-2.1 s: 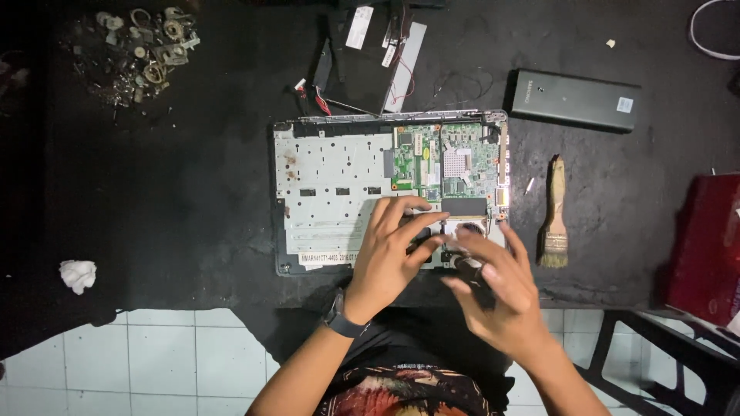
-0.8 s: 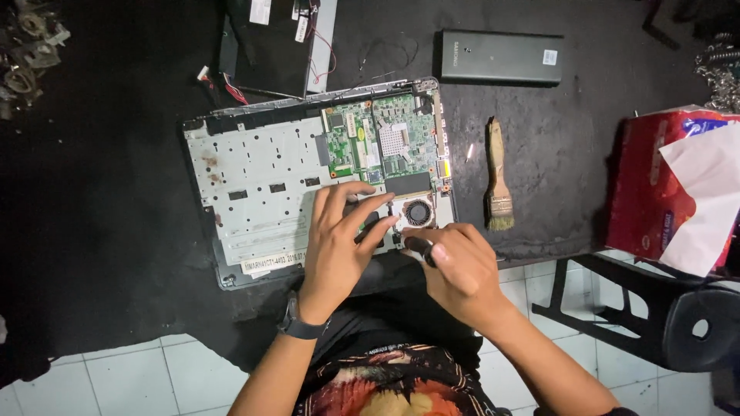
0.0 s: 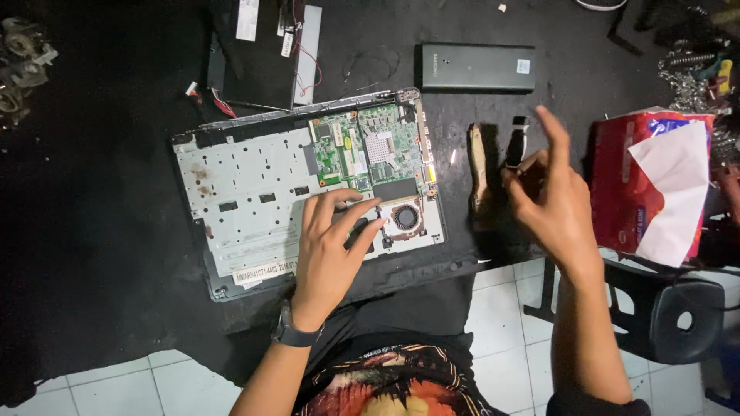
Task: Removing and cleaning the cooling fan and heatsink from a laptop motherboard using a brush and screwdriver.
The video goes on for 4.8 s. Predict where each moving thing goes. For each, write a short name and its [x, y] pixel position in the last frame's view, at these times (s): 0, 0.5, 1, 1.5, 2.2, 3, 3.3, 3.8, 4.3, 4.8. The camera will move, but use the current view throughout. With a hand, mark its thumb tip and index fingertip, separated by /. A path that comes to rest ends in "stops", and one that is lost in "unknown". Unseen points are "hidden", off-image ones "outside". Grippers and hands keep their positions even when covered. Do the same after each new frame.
wooden-handled paintbrush: [478, 171] [477, 168] [435, 184] [430, 224] [437, 218] [444, 231] [437, 224] [442, 249] [433, 230] [439, 240]
black and silver screwdriver: [515, 154] [499, 145] [483, 154] stops
right hand: [507, 180]/[543, 115] [469, 183]/[495, 180] [428, 200]/[441, 194] [424, 240]/[431, 230] [427, 230]/[431, 220] [438, 240]/[435, 242] [433, 241]/[450, 229] [433, 257]/[437, 265] [434, 245]/[444, 236] [433, 245]/[431, 230]

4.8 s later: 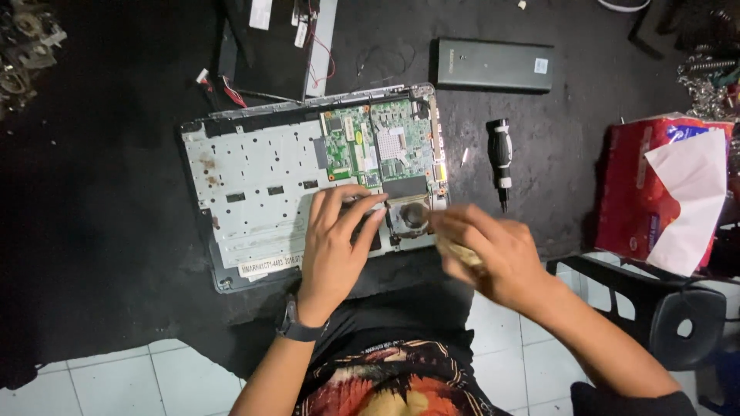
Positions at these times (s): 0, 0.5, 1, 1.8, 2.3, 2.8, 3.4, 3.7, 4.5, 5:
wooden-handled paintbrush: [449, 240] [428, 190] [419, 109] [355, 144] [334, 120] [394, 115] [434, 109] [441, 102] [362, 132] [355, 161]
left hand: [381, 211]/[384, 200] [380, 213]/[378, 196] [381, 220]/[368, 218] [384, 218]/[359, 223] [382, 218]/[361, 236] stops
right hand: [442, 245]/[440, 230] [422, 204]/[427, 197] [413, 116]/[412, 98] [351, 159]/[353, 153] [340, 126]/[336, 114] [386, 132]/[391, 121] [429, 111]/[436, 117] [430, 113]/[447, 105] [378, 132]/[377, 130] [359, 177]/[351, 170]

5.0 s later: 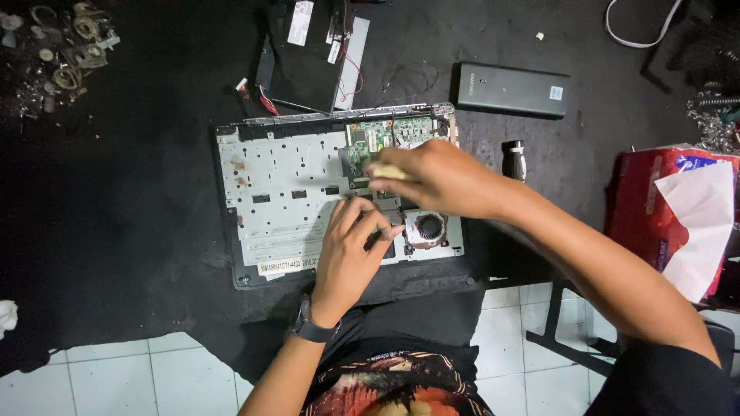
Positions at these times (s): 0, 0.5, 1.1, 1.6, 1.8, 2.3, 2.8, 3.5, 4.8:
wooden-handled paintbrush: [379, 171] [618, 5] [421, 108] [419, 105] [409, 105] [414, 135] [411, 145] [466, 139] [487, 134]
right hand: [382, 186]/[375, 179] outside [411, 100]/[413, 120] [396, 103]/[400, 117] [399, 114]/[401, 114] [414, 141]/[414, 141] [414, 159]/[415, 158] [455, 146]/[457, 140] [482, 126]/[481, 135]

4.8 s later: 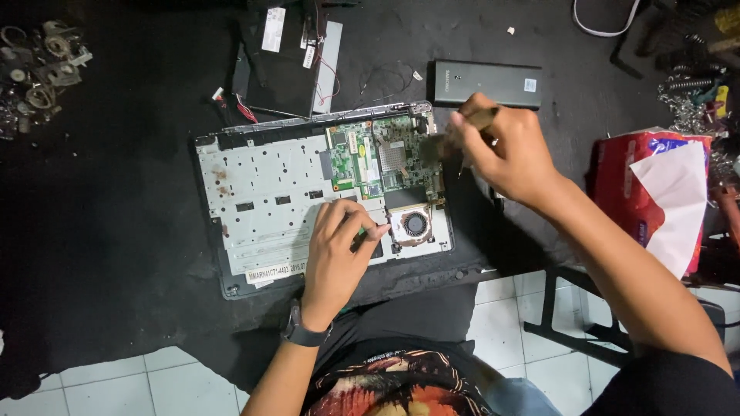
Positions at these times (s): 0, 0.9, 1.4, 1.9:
wooden-handled paintbrush: [462, 129] [479, 100] [470, 102] [473, 97]
right hand: [457, 122]/[457, 131] [476, 79]/[477, 104] [470, 85]/[471, 109] [481, 77]/[482, 99]

